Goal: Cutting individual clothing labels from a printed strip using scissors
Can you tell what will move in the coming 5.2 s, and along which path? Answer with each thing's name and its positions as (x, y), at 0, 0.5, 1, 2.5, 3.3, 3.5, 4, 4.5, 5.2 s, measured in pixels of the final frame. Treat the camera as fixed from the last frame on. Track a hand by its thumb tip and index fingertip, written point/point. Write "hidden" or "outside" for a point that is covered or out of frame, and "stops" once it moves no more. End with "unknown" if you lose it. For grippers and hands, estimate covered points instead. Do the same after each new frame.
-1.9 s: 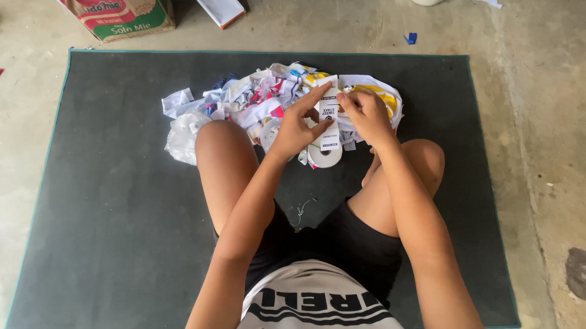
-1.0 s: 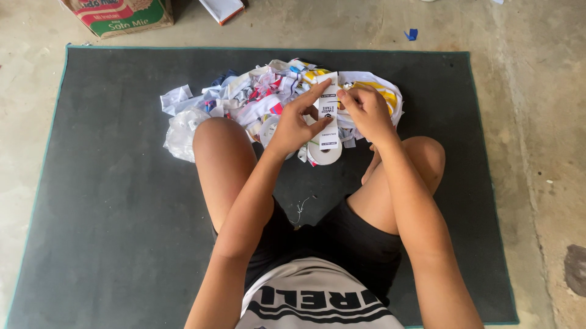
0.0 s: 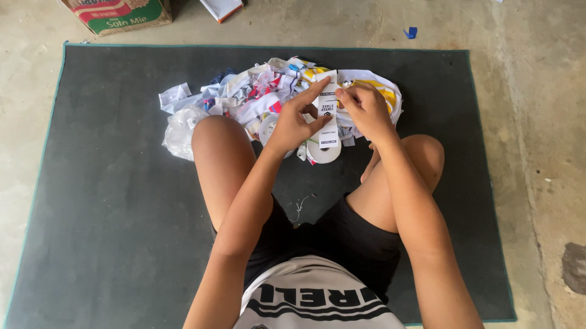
red and green thread snips: (346, 85) (346, 85) (346, 86) hidden hidden (343, 90) (350, 101) (373, 85) (371, 86)
white printed label strip: (327, 103) (327, 103) (327, 103) (329, 102) (326, 84) (324, 82) (326, 84) (337, 91) (334, 95)
single white clothing label: hidden hidden hidden hidden (327, 124) (325, 123) (326, 126) (313, 116) hidden
left hand: (329, 118)/(328, 77) (329, 119)/(328, 78) (329, 119)/(328, 78) (331, 121)/(330, 80) (328, 119)/(325, 75) (327, 117)/(323, 73) (329, 120)/(326, 76) (315, 108)/(316, 96) (291, 121)/(281, 124)
right hand: (335, 90)/(342, 106) (335, 89)/(344, 107) (335, 90)/(345, 107) (331, 93)/(345, 108) (332, 91)/(345, 106) (347, 80)/(344, 101) (353, 79)/(331, 89) (381, 63)/(359, 81) (376, 66)/(351, 81)

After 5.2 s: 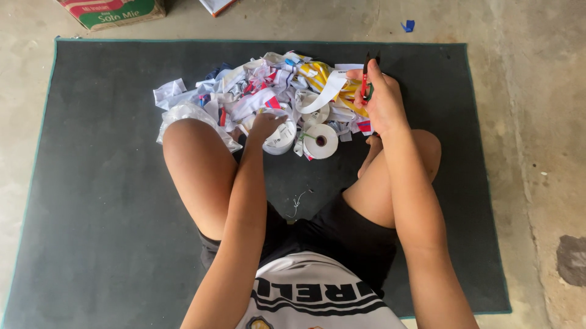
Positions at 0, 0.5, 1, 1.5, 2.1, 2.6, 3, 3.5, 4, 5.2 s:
red and green thread snips: (367, 80) (364, 82) (335, 101) (327, 114) (332, 90) (333, 89) stops
white printed label strip: (330, 90) (328, 92) (312, 85) (302, 90) (308, 102) (312, 104) (315, 107) stops
left hand: (287, 116)/(278, 120) (298, 106)/(291, 104) (312, 101)/(307, 67) (303, 100)/(298, 68) (308, 107)/(308, 80) (314, 113)/(313, 77) (317, 116)/(317, 81) stops
right hand: (372, 60)/(348, 76) (366, 64)/(346, 77) (318, 117)/(317, 101) (317, 127)/(310, 117) (335, 81)/(337, 101) (337, 84)/(343, 101) (329, 87)/(337, 101) stops

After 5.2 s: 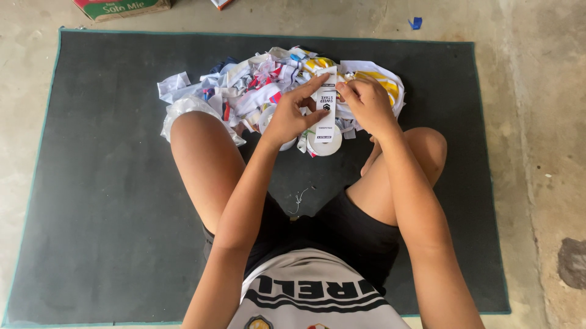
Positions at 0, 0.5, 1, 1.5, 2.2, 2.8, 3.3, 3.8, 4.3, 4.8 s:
red and green thread snips: (342, 82) (343, 82) (343, 82) (342, 82) hidden hidden hidden (351, 89) (363, 82) (366, 82)
white printed label strip: (326, 102) (326, 103) (326, 103) (327, 103) (327, 102) (327, 100) (326, 78) (326, 75) (334, 85) (334, 85)
single white clothing label: hidden hidden hidden hidden hidden hidden (326, 118) (324, 119) (306, 100) hidden
left hand: (327, 114)/(327, 76) (327, 114)/(327, 76) (327, 113)/(327, 74) (328, 114)/(327, 75) (327, 115)/(327, 76) (327, 115)/(328, 77) (328, 115)/(327, 73) (327, 114)/(325, 72) (300, 88)/(302, 77) (287, 105)/(277, 117)
right hand: (337, 83)/(345, 99) (336, 84)/(345, 99) (336, 83)/(347, 99) (334, 84)/(345, 98) (333, 84)/(344, 99) (332, 85)/(345, 98) (333, 84)/(345, 98) (361, 70)/(334, 80) (372, 63)/(348, 81) (376, 62)/(353, 85)

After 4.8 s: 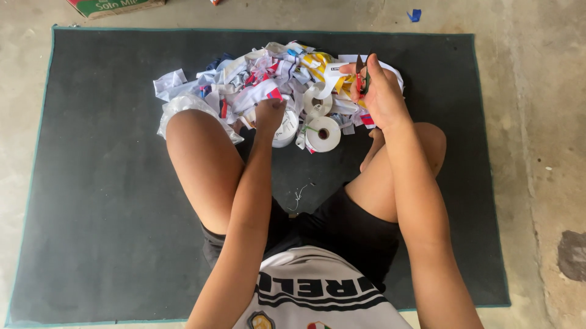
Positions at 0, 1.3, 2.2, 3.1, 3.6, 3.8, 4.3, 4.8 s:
red and green thread snips: (363, 76) (331, 90) (312, 110) (352, 94) (335, 118) (335, 121) (343, 108) (380, 67)
white printed label strip: (331, 80) (312, 79) (295, 84) (323, 108) (304, 71) (312, 64) (314, 95) (345, 62)
left hand: (285, 101)/(275, 113) (306, 90)/(299, 60) (275, 77)/(259, 50) (311, 87)/(308, 88) (285, 44)/(266, 18) (295, 19)/outside (316, 49)/(296, 26) (323, 71)/(320, 55)
right hand: (372, 56)/(350, 80) (323, 92)/(333, 106) (304, 125)/(317, 123) (333, 111)/(333, 101) (335, 129)/(349, 128) (341, 127)/(350, 128) (330, 116)/(335, 114) (369, 67)/(370, 59)

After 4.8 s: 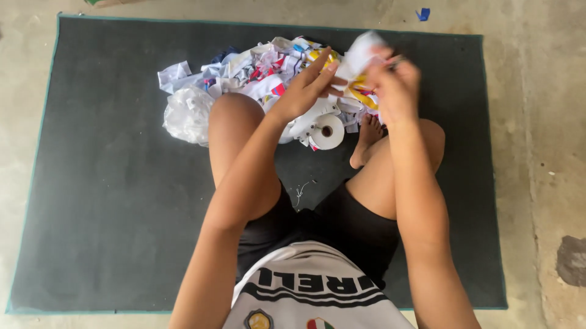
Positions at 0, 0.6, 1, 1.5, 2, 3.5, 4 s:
red and green thread snips: (390, 63) (379, 82) (357, 83) (362, 75) (342, 78) (331, 63) (331, 65)
white printed label strip: (355, 58) (344, 94) (336, 75) (336, 83) (325, 92) (314, 92) (312, 88)
left hand: (333, 65)/(329, 49) (351, 65)/(352, 55) (335, 75)/(330, 45) (336, 73)/(338, 55) (337, 62)/(337, 61) (321, 45)/(322, 51) (327, 46)/(325, 48)
right hand: (379, 63)/(380, 55) (363, 92)/(357, 87) (340, 99)/(336, 96) (354, 89)/(356, 88) (346, 91)/(352, 74) (388, 165)/(380, 162) (393, 171)/(385, 173)

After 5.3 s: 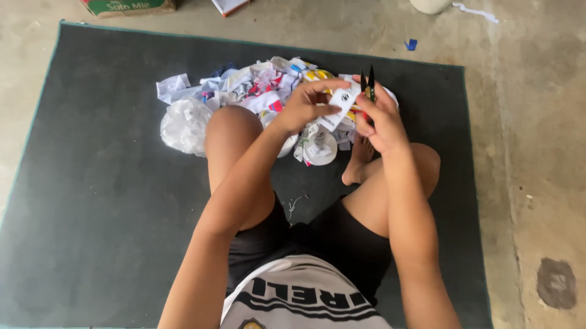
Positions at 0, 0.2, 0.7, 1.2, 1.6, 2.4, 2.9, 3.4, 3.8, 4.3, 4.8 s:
red and green thread snips: (368, 90) (381, 82) (374, 90) (363, 98) (372, 98) (363, 105) stops
white printed label strip: (340, 105) (347, 100) (342, 117) (333, 104) (341, 102) (341, 109) stops
left hand: (347, 106)/(352, 75) (344, 113)/(351, 82) (347, 111)/(357, 89) (338, 99)/(342, 74) (345, 110)/(351, 77) (347, 116)/(354, 81) stops
right hand: (361, 91)/(358, 80) (376, 77)/(374, 83) (363, 94)/(365, 79) (372, 86)/(356, 98) (388, 84)/(376, 112) (377, 90)/(370, 112) stops

